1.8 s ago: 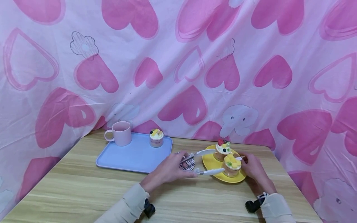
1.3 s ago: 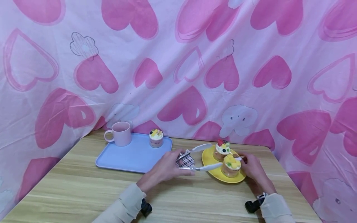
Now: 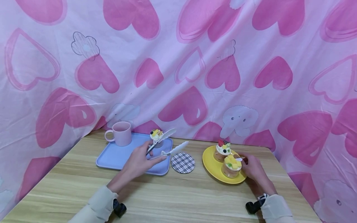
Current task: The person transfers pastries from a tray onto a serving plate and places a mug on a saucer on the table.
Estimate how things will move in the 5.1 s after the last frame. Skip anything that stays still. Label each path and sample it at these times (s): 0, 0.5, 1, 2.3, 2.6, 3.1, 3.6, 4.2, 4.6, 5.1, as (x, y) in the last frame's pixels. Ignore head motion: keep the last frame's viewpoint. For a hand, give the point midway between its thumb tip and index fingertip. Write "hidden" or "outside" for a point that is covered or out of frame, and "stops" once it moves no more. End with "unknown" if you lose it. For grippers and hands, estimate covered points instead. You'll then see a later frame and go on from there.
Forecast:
metal tongs with white tips: (158, 149) (150, 145) (145, 143) (141, 146) (141, 147) (141, 147) (141, 147) (141, 147) (142, 146) (144, 146)
left hand: (161, 153) (150, 150) (146, 148) (141, 152) stops

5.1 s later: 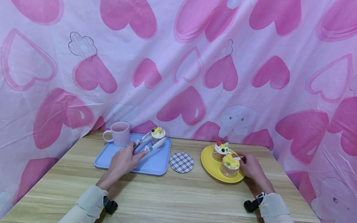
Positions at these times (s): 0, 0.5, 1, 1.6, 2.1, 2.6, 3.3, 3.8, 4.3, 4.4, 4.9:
metal tongs with white tips: (142, 146) (147, 146) (151, 147) (158, 148) (164, 149) (170, 151) (178, 154) (181, 157) (184, 158) stops
cream dessert cup with blueberry and yellow fruit: (158, 136) (164, 137) (169, 138) (176, 140) (182, 142) (188, 144) (196, 148) (200, 151) (202, 152) stops
left hand: (141, 154) (146, 154) (150, 155) (157, 157) (163, 158) (169, 160) (178, 161) (181, 163) (183, 164) (183, 164) (187, 163)

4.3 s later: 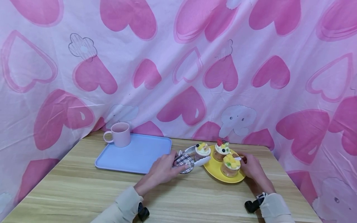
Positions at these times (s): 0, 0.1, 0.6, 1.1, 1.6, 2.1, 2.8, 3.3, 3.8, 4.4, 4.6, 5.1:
metal tongs with white tips: (184, 158) (184, 158) (187, 158) (193, 160) (197, 161) (193, 163) (184, 157) (177, 157) (167, 158) (157, 161) (155, 162) (148, 161)
cream dessert cup with blueberry and yellow fruit: (202, 152) (202, 152) (204, 153) (212, 155) (215, 159) stops
left hand: (184, 164) (184, 164) (187, 163) (193, 166) (196, 169) (191, 166) (184, 161) (177, 162) (167, 163) (157, 167) (154, 167) (147, 167)

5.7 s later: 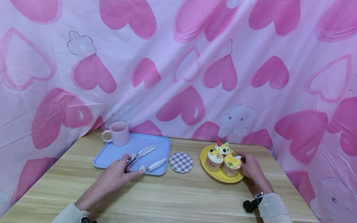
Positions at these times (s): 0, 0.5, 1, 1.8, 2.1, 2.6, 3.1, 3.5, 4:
metal tongs with white tips: (138, 162) (137, 165) (132, 171) stops
left hand: (138, 168) (135, 173) (130, 177) (131, 161) (126, 150) (117, 134) (111, 133) stops
right hand: (240, 158) (239, 158) (239, 159) (248, 150) (246, 141) (229, 134) (210, 141) (202, 146) (194, 153)

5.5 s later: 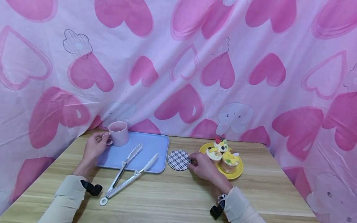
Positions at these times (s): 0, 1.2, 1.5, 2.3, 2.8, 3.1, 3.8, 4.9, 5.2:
pink mug: (119, 133) (120, 134) (121, 134) (125, 130) (131, 129) (136, 130) (147, 133) (167, 141) (172, 144)
left hand: (106, 134) (108, 134) (108, 134) (112, 130) (119, 129) (123, 129) (135, 131) (155, 138) (161, 140)

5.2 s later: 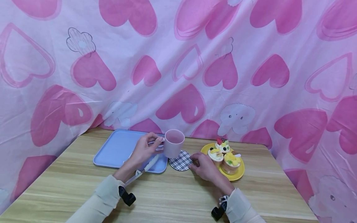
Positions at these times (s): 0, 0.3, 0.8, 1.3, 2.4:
pink mug: (173, 144) (178, 146) (183, 150) stops
left hand: (162, 140) (167, 142) (173, 146) (173, 148) (168, 144)

